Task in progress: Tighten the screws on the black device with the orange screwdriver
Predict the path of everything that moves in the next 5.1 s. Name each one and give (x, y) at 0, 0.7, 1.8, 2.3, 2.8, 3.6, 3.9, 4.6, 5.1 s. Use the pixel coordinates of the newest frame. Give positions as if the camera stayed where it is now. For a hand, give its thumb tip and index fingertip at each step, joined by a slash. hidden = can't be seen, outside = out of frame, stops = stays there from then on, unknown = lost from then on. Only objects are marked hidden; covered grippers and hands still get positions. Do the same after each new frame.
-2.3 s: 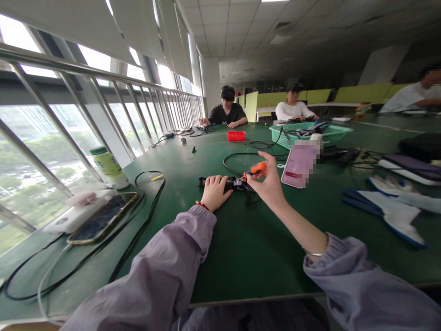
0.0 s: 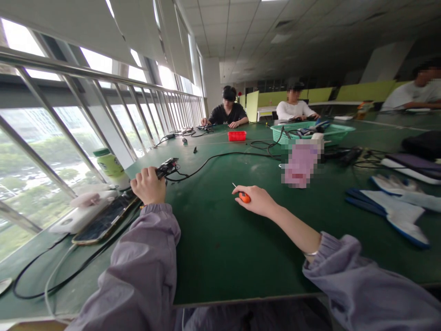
orange screwdriver: (243, 195) (250, 183) (251, 185) (249, 185) (248, 185) stops
black corded device: (156, 176) (227, 186) (226, 186) (226, 186) (226, 186) (225, 186) (226, 185) (224, 183) (224, 182)
left hand: (162, 176)/(157, 172) (228, 188)/(228, 178) (188, 186)/(190, 189) (225, 200)/(226, 202) (232, 197)/(236, 199) (235, 186)/(238, 186) (235, 190)/(236, 189) (220, 191)/(229, 181) (227, 200)/(229, 203)
right hand: (238, 201)/(233, 196) (246, 190)/(244, 180) (252, 193)/(243, 182) (251, 191)/(244, 182) (247, 190)/(243, 183) (246, 191)/(241, 184) (246, 191)/(242, 184) (243, 191)/(238, 181) (243, 192)/(238, 182)

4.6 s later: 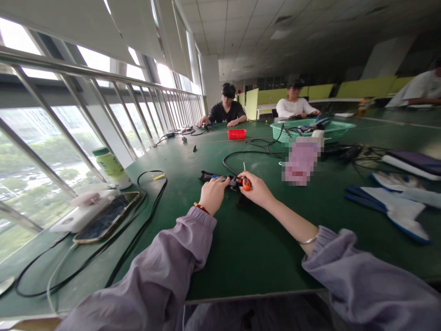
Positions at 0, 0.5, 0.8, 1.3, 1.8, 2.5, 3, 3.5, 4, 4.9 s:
orange screwdriver: (245, 182) (246, 182) (245, 183) (245, 183) (245, 183) (250, 178) (254, 178) (252, 179) (250, 172) (252, 175)
left hand: (220, 189)/(229, 179) (227, 198)/(229, 201) (231, 192)/(234, 193) (233, 183)/(234, 183) (234, 187)/(235, 186) (235, 189)/(232, 191) (235, 193)/(233, 190) (235, 194)/(234, 189) (235, 195)/(234, 189) (218, 186)/(218, 173)
right hand: (243, 190)/(238, 179) (243, 190)/(238, 180) (243, 190)/(238, 180) (242, 190)/(237, 181) (242, 189)/(238, 180) (244, 179)/(247, 168) (246, 176)/(249, 179) (244, 177)/(247, 180) (247, 179)/(252, 164) (245, 177)/(251, 162)

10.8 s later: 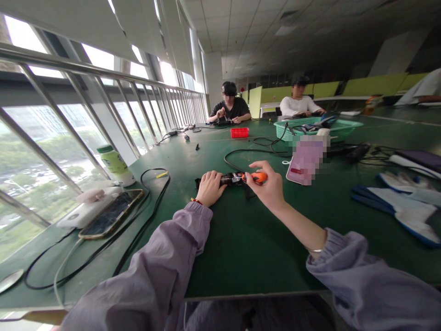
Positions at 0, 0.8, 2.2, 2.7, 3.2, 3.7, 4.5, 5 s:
right hand: (248, 175)/(251, 168) (250, 175)/(252, 165) (249, 174)/(253, 165) (250, 176)/(253, 163) (251, 177)/(252, 166) (253, 178)/(254, 171) (259, 178)/(261, 166) (260, 179)/(262, 166)

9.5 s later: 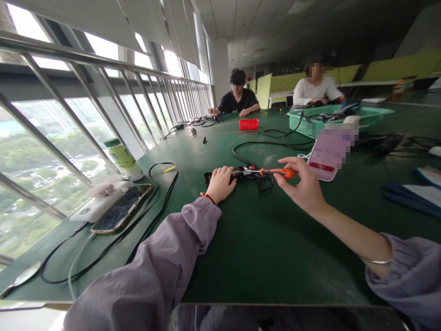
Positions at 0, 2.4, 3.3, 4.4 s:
orange screwdriver: (273, 171) (276, 174) (271, 185) (267, 194)
black corded device: (233, 175) (233, 174) (233, 176) (174, 171)
right hand: (277, 176)/(279, 164) (275, 176)/(277, 168) (264, 193)/(259, 188) (263, 205)/(256, 198)

